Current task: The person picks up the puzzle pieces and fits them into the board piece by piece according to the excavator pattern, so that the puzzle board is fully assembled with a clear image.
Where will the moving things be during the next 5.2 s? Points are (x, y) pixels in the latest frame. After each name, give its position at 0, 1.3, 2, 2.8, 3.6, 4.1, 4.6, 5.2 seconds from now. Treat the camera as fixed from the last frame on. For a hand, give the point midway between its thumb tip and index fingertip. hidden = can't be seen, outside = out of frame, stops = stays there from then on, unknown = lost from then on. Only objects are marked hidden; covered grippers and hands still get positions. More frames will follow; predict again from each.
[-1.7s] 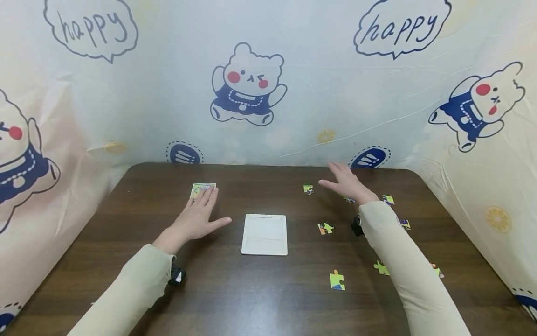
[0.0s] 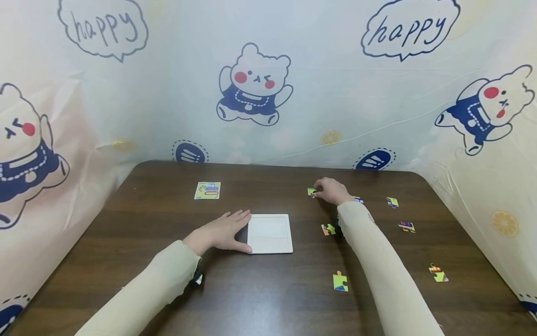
green corner puzzle piece with excavator arm: (312, 192) (260, 222) stops
green and blue puzzle piece with cab window: (358, 200) (358, 200) (358, 200) (358, 200) (358, 200) (355, 200) (354, 200) (318, 193)
right hand: (307, 192) (256, 221) (252, 223) (263, 212) (340, 191) (351, 201) (351, 202) (316, 195)

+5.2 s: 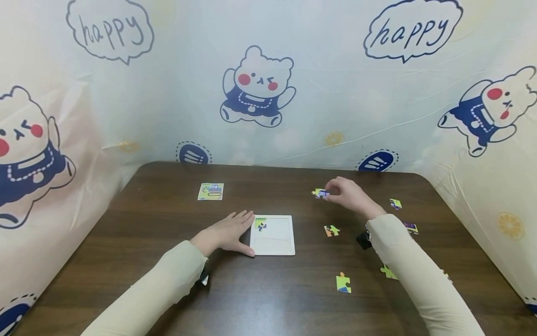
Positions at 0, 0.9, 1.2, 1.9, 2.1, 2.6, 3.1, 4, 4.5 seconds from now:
green and blue puzzle piece with cab window: (321, 193) (277, 219) (273, 221) stops
right hand: (318, 196) (272, 220) (268, 223) (265, 228) (265, 228) (265, 229) (265, 227) (356, 183) (388, 199)

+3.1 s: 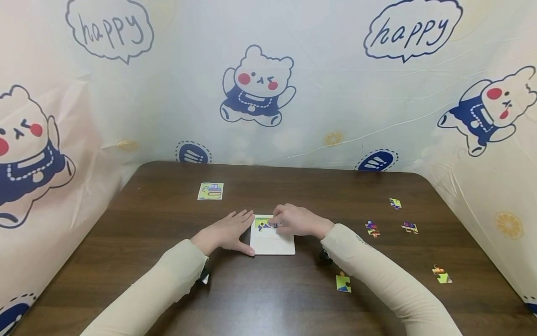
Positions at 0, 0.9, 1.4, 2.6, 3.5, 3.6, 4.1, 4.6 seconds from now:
green corner puzzle piece with blue patch: (395, 203) (394, 203) (394, 203) (361, 192) (296, 218) (294, 219) (285, 221) (285, 222)
right hand: (265, 226) (356, 183) (387, 198) (356, 194) (289, 222) (287, 223) (277, 227) (275, 227)

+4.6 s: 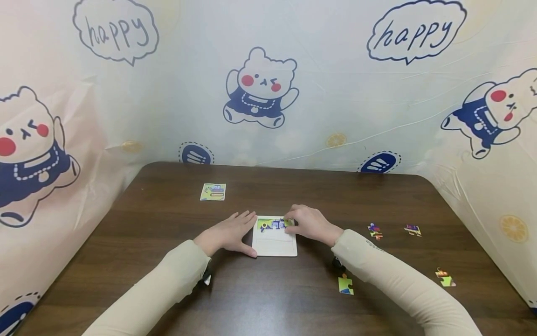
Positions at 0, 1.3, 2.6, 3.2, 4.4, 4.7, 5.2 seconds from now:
green and orange edge puzzle piece: hidden hidden (334, 232) (328, 229) (264, 234) stops
right hand: (277, 228) (276, 229) (331, 233) (324, 232) (260, 237) stops

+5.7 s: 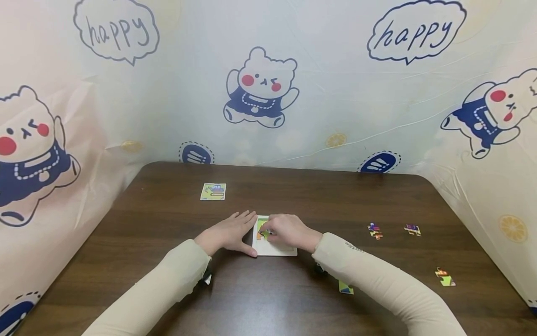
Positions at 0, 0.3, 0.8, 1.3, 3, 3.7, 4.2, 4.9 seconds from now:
purple and red center puzzle piece: (374, 230) (374, 230) (374, 230) hidden (370, 228) (311, 225) (283, 231) (274, 234)
right hand: (256, 236) (257, 237) (289, 223) (348, 225) (366, 232) (307, 228) (277, 234) (269, 236)

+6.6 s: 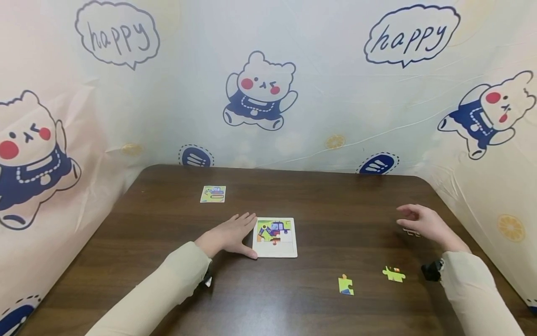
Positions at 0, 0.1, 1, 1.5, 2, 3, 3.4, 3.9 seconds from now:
purple striped edge puzzle piece: (411, 231) (411, 231) (411, 231) (404, 226) (371, 214) (302, 227) (287, 235) (284, 235)
right hand: (390, 217) (395, 221) (411, 235) (403, 231) (369, 217) (300, 228) (286, 236) (281, 238)

